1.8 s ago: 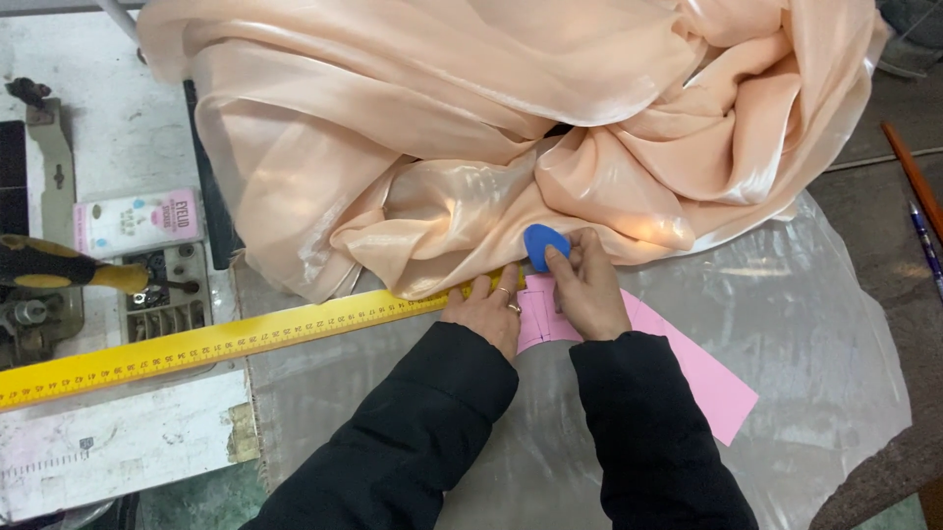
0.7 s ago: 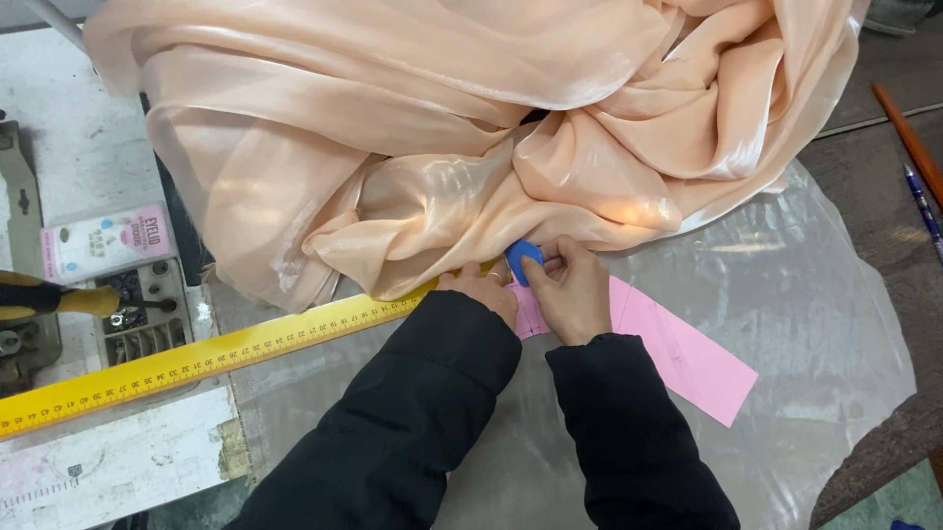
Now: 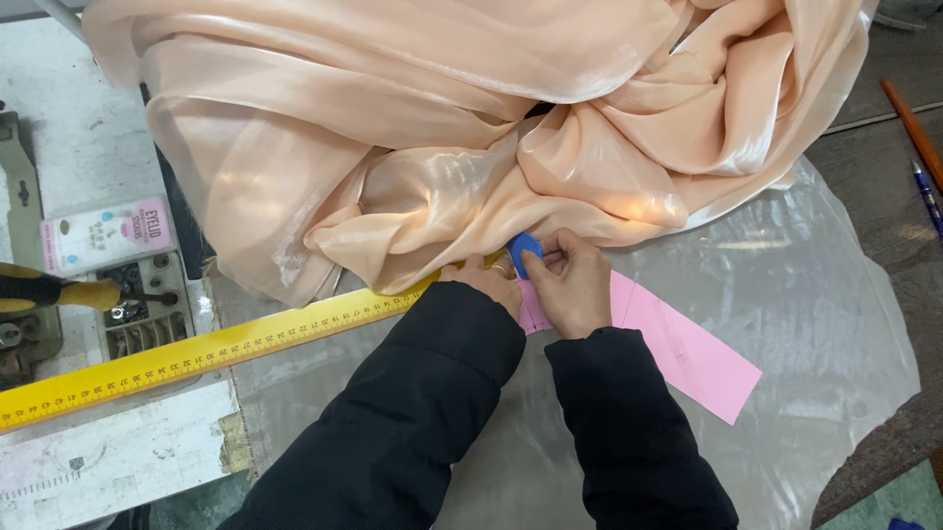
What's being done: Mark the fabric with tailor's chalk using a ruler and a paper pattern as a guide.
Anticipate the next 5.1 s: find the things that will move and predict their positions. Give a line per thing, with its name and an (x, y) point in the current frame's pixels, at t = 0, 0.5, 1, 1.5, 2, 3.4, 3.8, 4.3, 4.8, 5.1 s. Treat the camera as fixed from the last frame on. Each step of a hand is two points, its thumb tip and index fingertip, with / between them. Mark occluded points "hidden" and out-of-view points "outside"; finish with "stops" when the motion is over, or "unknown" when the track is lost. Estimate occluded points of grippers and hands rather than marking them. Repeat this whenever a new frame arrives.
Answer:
yellow ruler: (250, 339) (248, 340) (250, 338) (253, 337) (252, 337) (253, 328) (261, 319) (259, 361) outside outside
blue tailor's chalk: (525, 253) (528, 263) (527, 253) (524, 250) (526, 254) (687, 447) (715, 463) (711, 465) outside outside
left hand: (499, 301)/(511, 296) (496, 298)/(514, 286) (499, 293)/(511, 291) (498, 306)/(521, 297) (495, 304)/(515, 298) (146, 332)/(132, 318) (171, 313)/(162, 320) (148, 381)/(147, 395) outside outside
right hand: (524, 249)/(529, 252) (525, 260)/(533, 261) (527, 253)/(535, 257) (520, 245)/(531, 247) (522, 252)/(530, 254) (697, 459)/(711, 467) (727, 478)/(736, 485) (719, 482)/(732, 489) outside outside

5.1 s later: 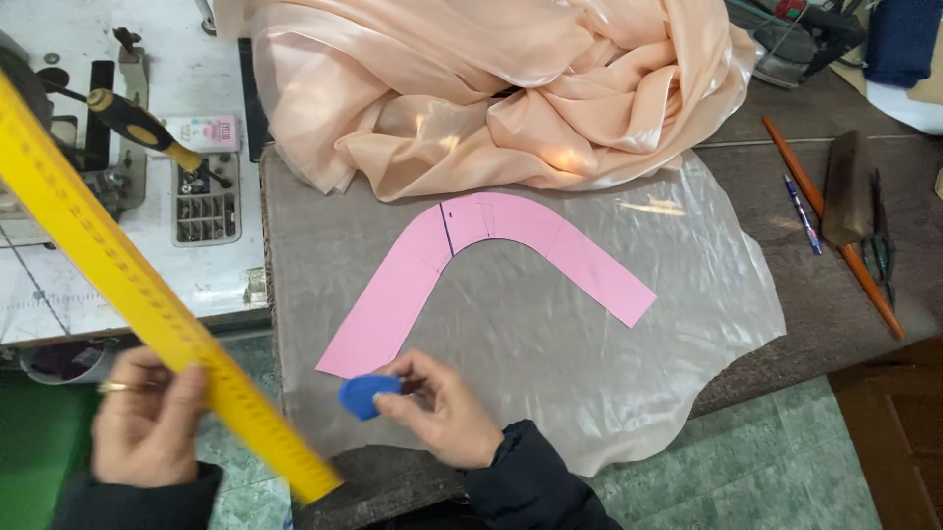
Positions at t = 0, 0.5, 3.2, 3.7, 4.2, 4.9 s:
yellow ruler: (136, 291) (153, 444) hidden hidden (689, 248) (667, 261)
blue tailor's chalk: (368, 396) (393, 508) hidden hidden (808, 363) (777, 346)
curved pink paper pattern: (489, 216) (489, 216) (497, 223) (538, 211) (581, 8) outside
left hand: (197, 376)/(183, 361) (344, 486)/(335, 466) (417, 227)/(407, 226) (465, 211)/(453, 192) (468, 9)/(503, 17) (359, 47)/outside
right hand: (381, 399)/(388, 393) (401, 516)/(409, 506) unknown

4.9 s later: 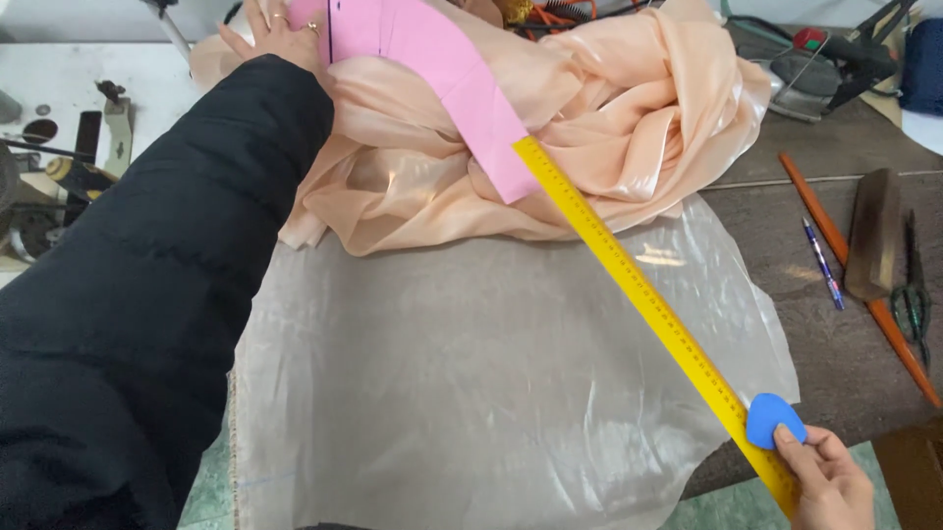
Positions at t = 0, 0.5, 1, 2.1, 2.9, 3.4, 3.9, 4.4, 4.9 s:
yellow ruler: (656, 314) (523, 368) (409, 475) (526, 503) (488, 421) (508, 416) stops
blue tailor's chalk: (774, 421) (687, 425) (585, 375) (548, 329) (479, 213) (476, 199) stops
curved pink paper pattern: (380, 29) (439, 105) stops
left hand: (332, 86)/(314, 15) (351, 195)/(373, 157) outside/(333, 469) outside/(486, 521) (536, 520)/outside (544, 501)/(494, 495) (540, 480)/(499, 482) stops
right hand: (778, 423)/(790, 442) (694, 432)/(696, 428) (594, 375)/(598, 375) (555, 326)/(559, 317) (484, 211)/(493, 208) (479, 199)/(484, 193) stops

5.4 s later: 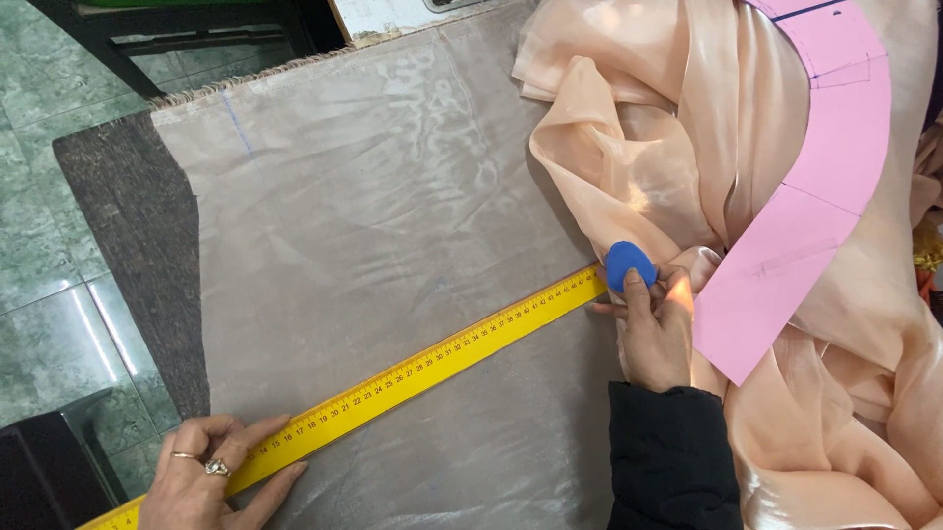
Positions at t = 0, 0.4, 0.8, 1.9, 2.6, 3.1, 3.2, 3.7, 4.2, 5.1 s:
left hand: (296, 470)/(280, 416) (291, 468)/(281, 416) (287, 470)/(270, 417) (215, 454)/(152, 437) (206, 471)/(191, 460) (208, 468)/(194, 466) (208, 474)/(193, 465) (210, 473)/(196, 473) (201, 474)/(191, 470) (544, 406)/(563, 349)

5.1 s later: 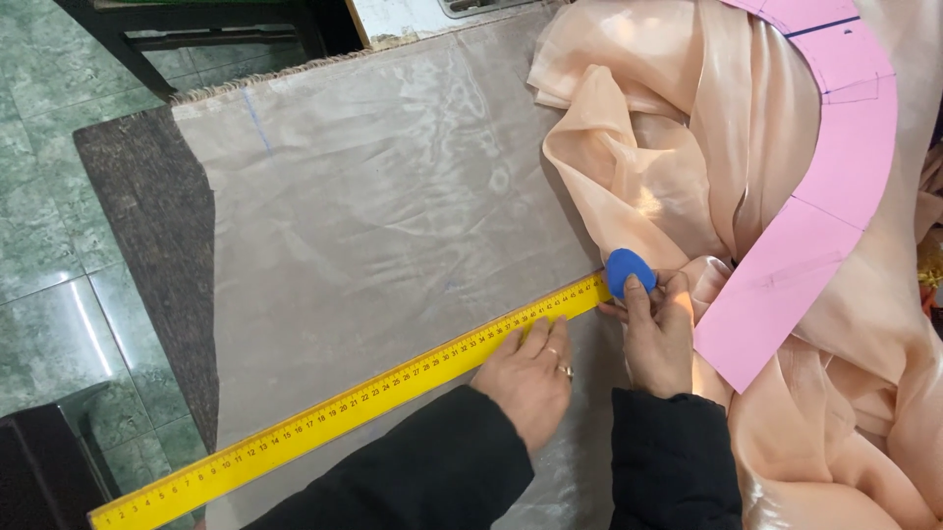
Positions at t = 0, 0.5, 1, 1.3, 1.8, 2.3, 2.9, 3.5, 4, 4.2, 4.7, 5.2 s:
blue tailor's chalk: (629, 274) (660, 244) (526, 283) (518, 292) (510, 296) (526, 288) (575, 264) (592, 252) (630, 248) (703, 341) outside outside
left hand: (546, 406)/(566, 350) (553, 372)/(564, 333) (570, 359)/(571, 341) (568, 358)/(568, 340) (570, 351)/(566, 350) (573, 354)/(570, 347) (566, 333)/(576, 302) (556, 349)/(587, 305) (581, 334)/(585, 299) (527, 355)/(567, 311) (116, 438)/(121, 405) (166, 474)/(189, 450)
right hand: (630, 276)/(641, 284) (666, 252)/(679, 255) (535, 287)/(533, 277) (527, 297)/(529, 293) (522, 299)/(518, 299) (539, 293)/(544, 292) (592, 261)/(587, 265) (611, 248)/(605, 256) (641, 253)/(641, 242) (711, 355)/(737, 352) outside outside

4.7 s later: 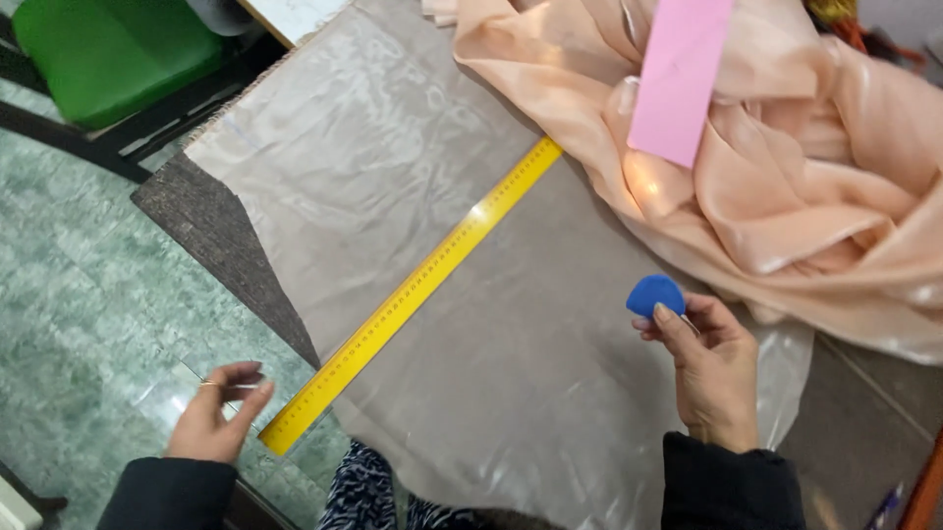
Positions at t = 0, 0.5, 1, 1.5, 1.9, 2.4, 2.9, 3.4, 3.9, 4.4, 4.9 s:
yellow ruler: (417, 290) (426, 290) (420, 283) (399, 450) (369, 394) (258, 400) (255, 381) (254, 380) (253, 380) (250, 374) (248, 374)
blue tailor's chalk: (656, 297) (670, 392) (712, 438) (636, 397) (570, 355) (609, 305) (583, 304) (571, 306) (562, 309) (521, 318) (508, 325)
left hand: (267, 387)/(259, 373) (310, 410)/(318, 394) (286, 409)/(304, 391) (147, 413)/(181, 417) (354, 408)/(370, 359) (427, 391)/(441, 348) (430, 380)/(443, 339) (430, 376)/(442, 338) stops
right hand: (660, 310)/(669, 302) (672, 410)/(678, 405) (712, 452)/(721, 455) (634, 413)/(644, 401) (578, 371)/(590, 360) (614, 315)/(621, 309) (589, 312)/(595, 308) (577, 315)/(583, 311) (565, 317)/(572, 313) (529, 320)/(525, 312) (516, 329)/(508, 320)

